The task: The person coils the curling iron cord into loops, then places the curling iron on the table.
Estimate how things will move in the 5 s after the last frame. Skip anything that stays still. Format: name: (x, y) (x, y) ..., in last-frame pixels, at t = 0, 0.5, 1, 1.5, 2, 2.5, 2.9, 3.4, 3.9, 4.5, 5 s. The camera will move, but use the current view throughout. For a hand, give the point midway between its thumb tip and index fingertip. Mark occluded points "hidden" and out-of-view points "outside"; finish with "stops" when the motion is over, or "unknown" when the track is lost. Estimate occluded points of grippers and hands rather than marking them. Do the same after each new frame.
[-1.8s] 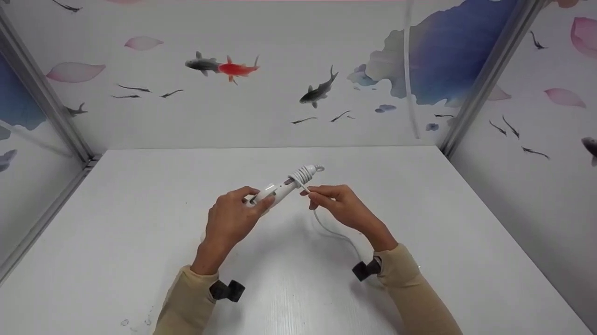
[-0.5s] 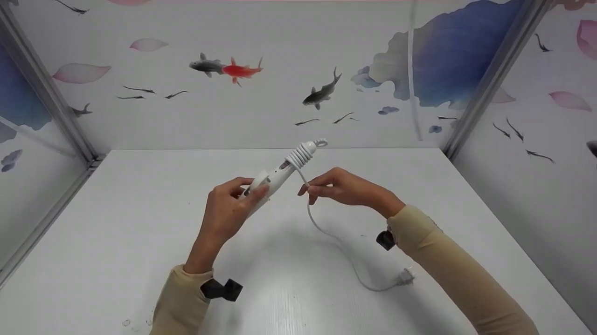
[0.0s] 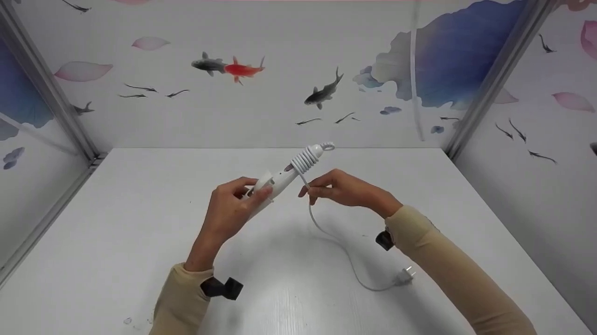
white curling iron with cord: (276, 183) (282, 190) (289, 209) (291, 215) (286, 206) (274, 194) (263, 183) (247, 175) (244, 173) (268, 193) (286, 228)
left hand: (273, 189) (279, 196) (289, 211) (291, 215) (284, 206) (271, 194) (260, 185) (249, 174) (247, 174) (267, 195) (290, 225)
right hand: (309, 198) (316, 193) (330, 186) (321, 183) (309, 178) (308, 182) (315, 189) (327, 203) (328, 202) (326, 192) (324, 181)

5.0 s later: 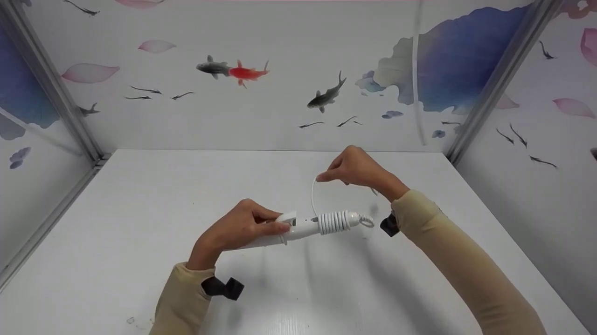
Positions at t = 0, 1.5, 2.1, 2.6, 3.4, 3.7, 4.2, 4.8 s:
white curling iron with cord: (289, 230) (271, 209) (257, 193) (257, 192) (265, 195) (272, 204) (280, 220) (280, 222)
left hand: (293, 226) (274, 208) (257, 192) (258, 190) (266, 196) (272, 205) (281, 221) (281, 221)
right hand: (326, 183) (315, 188) (315, 204) (317, 212) (311, 211) (313, 204) (318, 194) (304, 184)

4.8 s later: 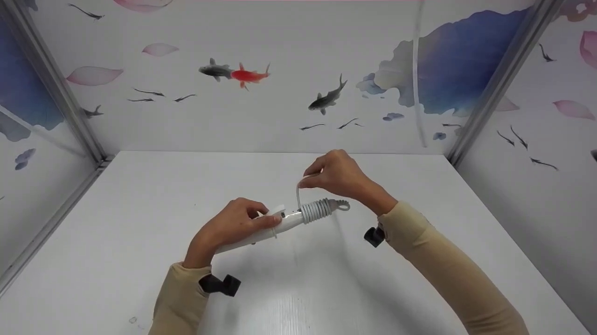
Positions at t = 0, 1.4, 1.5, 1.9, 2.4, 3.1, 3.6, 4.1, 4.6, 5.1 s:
white curling iron with cord: (282, 222) (268, 198) (268, 197) (266, 193) (264, 192) (271, 199) (286, 223) (295, 240) (293, 250) (293, 249)
left hand: (282, 222) (268, 196) (268, 195) (269, 192) (267, 191) (272, 200) (286, 224) (293, 238) (290, 249) (292, 247)
right hand: (305, 185) (302, 194) (302, 196) (302, 202) (306, 213) (313, 212) (318, 210) (317, 215) (324, 209) (313, 210)

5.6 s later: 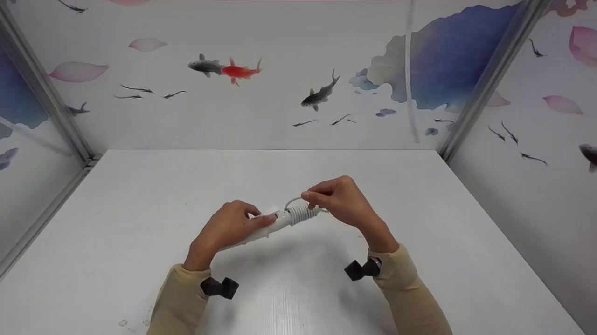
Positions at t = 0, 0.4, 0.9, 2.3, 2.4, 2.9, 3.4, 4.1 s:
white curling iron with cord: (275, 221) (266, 206) (264, 202) (280, 242) (283, 245) (288, 249) (286, 225) (287, 221)
left hand: (274, 221) (265, 206) (266, 202) (280, 239) (283, 243) (292, 244) (289, 223) (289, 219)
right hand: (307, 199) (302, 205) (299, 216) (308, 231) (311, 234) (313, 230) (302, 208) (303, 203)

